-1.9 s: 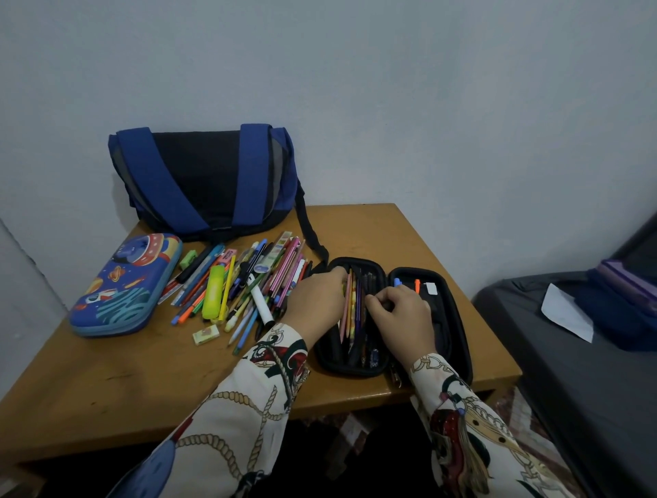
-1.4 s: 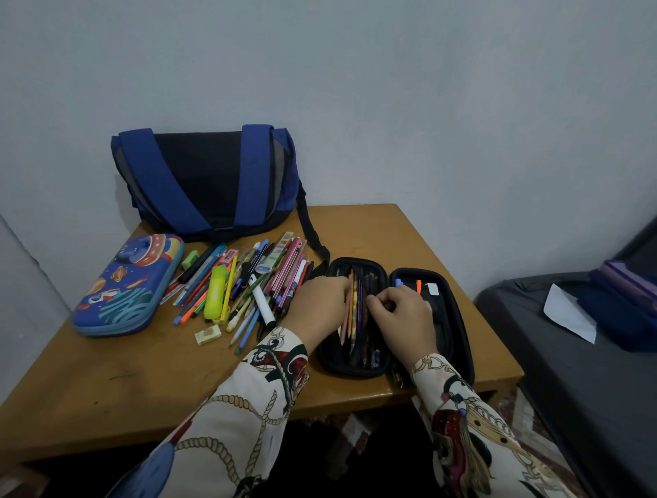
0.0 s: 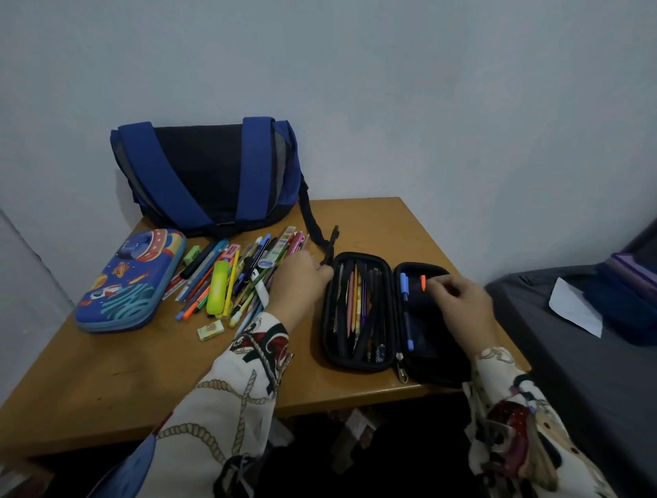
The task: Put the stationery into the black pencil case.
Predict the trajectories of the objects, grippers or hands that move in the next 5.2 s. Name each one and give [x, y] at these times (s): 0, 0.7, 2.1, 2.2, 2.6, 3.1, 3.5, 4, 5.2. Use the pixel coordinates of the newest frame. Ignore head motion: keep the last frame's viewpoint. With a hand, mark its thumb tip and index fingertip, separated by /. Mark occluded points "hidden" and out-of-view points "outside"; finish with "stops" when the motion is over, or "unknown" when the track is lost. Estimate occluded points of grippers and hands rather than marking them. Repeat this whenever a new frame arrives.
black pen: [330, 252] [407, 253] hidden hidden hidden [405, 308] stops
red-orange pencil: hidden [310, 281] [310, 281] [310, 281] [310, 281] [310, 281] [310, 281] [319, 273] [353, 297]
left hand: [325, 267]/[321, 281] [405, 270]/[403, 273] [413, 294]/[412, 282] [411, 292]/[411, 287] [410, 301]/[408, 310] [387, 265]/[391, 270] [301, 281]/[294, 284] [315, 279]/[308, 298] [352, 292]/[353, 281]
right hand: [429, 278]/[423, 284] [423, 298]/[423, 290] [424, 296]/[421, 291] [423, 296]/[420, 291] [423, 296]/[420, 291] [418, 291]/[412, 292] [411, 289]/[407, 292] [361, 298]/[376, 309] [358, 298]/[368, 305]

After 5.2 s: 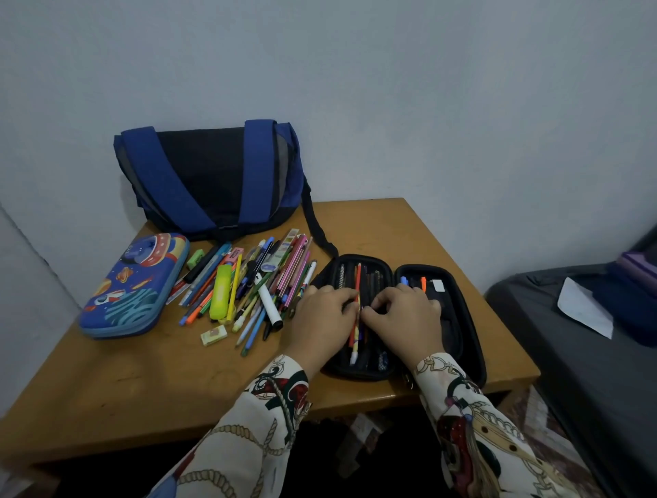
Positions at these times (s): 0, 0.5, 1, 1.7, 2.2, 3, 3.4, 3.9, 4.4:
white patterned pen: [304, 284] [304, 284] [304, 284] [304, 284] [304, 284] [311, 271] [314, 266] [396, 260] [416, 278]
left hand: [355, 296]/[357, 284] [347, 298]/[355, 279] [361, 306]/[365, 295] [352, 306]/[358, 276] [351, 300]/[357, 295] [307, 277]/[300, 280] [311, 264]/[301, 278] [393, 262]/[375, 221] [414, 283]/[407, 264]
right hand: [362, 302]/[372, 309] [375, 295]/[376, 310] [376, 293]/[375, 306] [376, 294]/[375, 306] [375, 293]/[375, 306] [427, 287]/[427, 295] [426, 292]/[424, 297] stops

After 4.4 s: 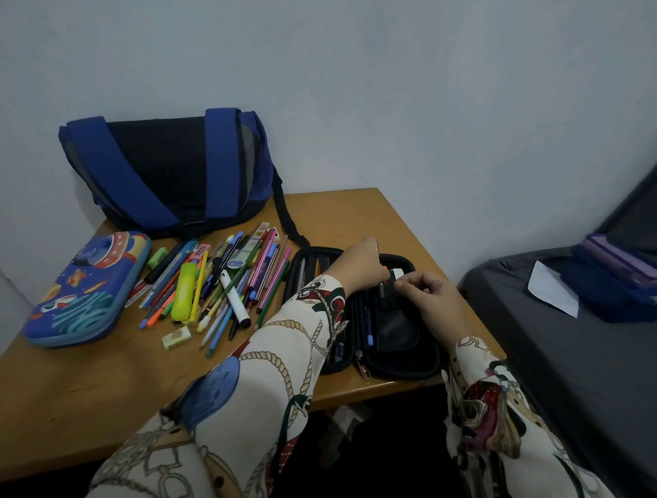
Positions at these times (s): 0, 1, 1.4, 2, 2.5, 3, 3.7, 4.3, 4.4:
white patterned pen: [380, 269] [379, 279] [383, 297] [383, 304] [384, 306] [386, 313] [384, 309] hidden hidden
left hand: [384, 273]/[377, 255] [370, 279]/[381, 260] [371, 284]/[386, 284] [378, 286]/[376, 258] [386, 287]/[381, 255] [385, 288]/[387, 275] [368, 266]/[371, 254] [273, 274]/[262, 277] [276, 279]/[258, 279]
right hand: [397, 284]/[395, 288] [396, 284]/[395, 287] [396, 283]/[395, 287] [396, 284]/[395, 288] [397, 284]/[395, 288] [396, 284]/[396, 288] [408, 293]/[396, 284] [328, 281]/[338, 292] [305, 291]/[334, 298]

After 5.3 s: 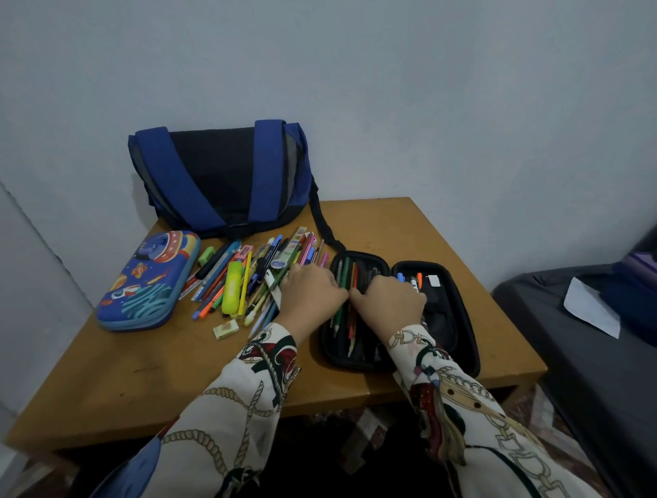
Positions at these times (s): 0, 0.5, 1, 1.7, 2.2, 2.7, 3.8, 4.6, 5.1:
pink striped pencil: hidden hidden hidden [314, 262] [342, 282] [357, 296] [366, 295] hidden hidden
pink pencil: hidden hidden hidden [302, 259] [302, 259] [302, 259] [304, 262] [345, 297] [357, 295]
left hand: [343, 286]/[333, 299] [349, 289]/[343, 299] [353, 298]/[352, 269] [311, 281]/[304, 290] [344, 297]/[330, 320] [358, 297]/[350, 312] [300, 273]/[293, 271] [344, 312]/[345, 304] [354, 301]/[358, 295]
right hand: [351, 284]/[374, 303] [368, 279]/[371, 295] [365, 273]/[370, 289] [370, 279]/[372, 296] stops

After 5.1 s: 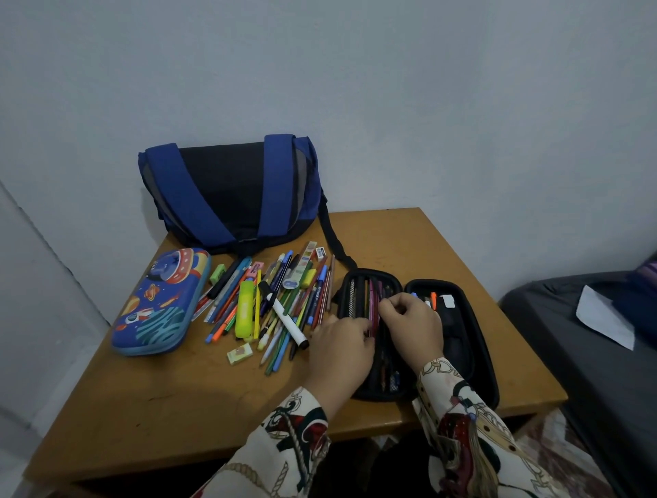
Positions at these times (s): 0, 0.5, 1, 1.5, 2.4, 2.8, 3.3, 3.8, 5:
pale pink striped pencil: [322, 297] [322, 297] [328, 288] [354, 315] [363, 327] [361, 327] [360, 331] hidden hidden
tan wooden pencil: [331, 284] [331, 284] [331, 284] [331, 284] [331, 284] [331, 284] [331, 284] [334, 277] [372, 325]
left hand: [369, 326]/[372, 318] [363, 318]/[369, 314] [325, 304]/[319, 303] [352, 322]/[343, 337] [365, 325]/[364, 321] [363, 311]/[362, 300] [353, 290]/[352, 298] [325, 296]/[320, 297] [369, 328]/[370, 309]

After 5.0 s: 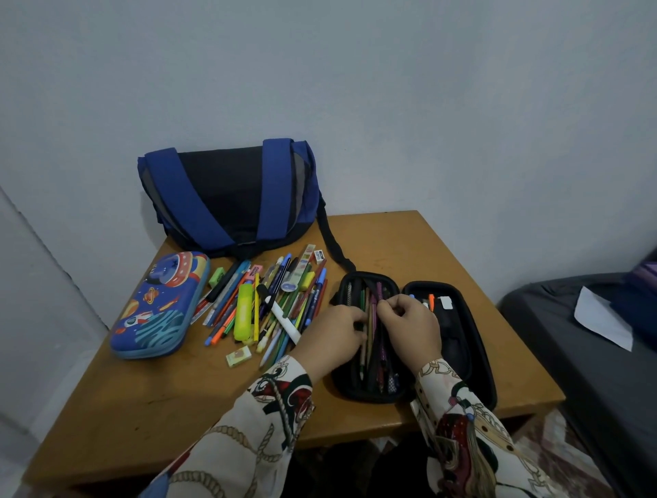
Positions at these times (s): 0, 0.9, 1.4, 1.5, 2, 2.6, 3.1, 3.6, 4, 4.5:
dark red pencil: [320, 299] [320, 299] [320, 299] [320, 299] [328, 292] [367, 326] [369, 331] hidden hidden hidden
white marker with black cap: [281, 317] [281, 317] [281, 317] [281, 317] [281, 317] [281, 317] [281, 317] [277, 321] [268, 325] [306, 304]
left hand: [367, 329]/[369, 311] [370, 334]/[377, 313] [319, 309]/[314, 311] [321, 310]/[315, 313] [327, 303]/[321, 316] [367, 317]/[365, 306] [360, 316]/[365, 304] [293, 307]/[278, 299] [280, 309]/[269, 303] [315, 299]/[283, 260]
right hand: [382, 303]/[384, 322] [380, 298]/[381, 317] [372, 304]/[380, 317] [374, 304]/[382, 317] [376, 302]/[382, 317] [377, 301]/[383, 315] [377, 301]/[382, 315] [377, 301]/[381, 316] [375, 300]/[381, 316] [461, 310]/[450, 306]

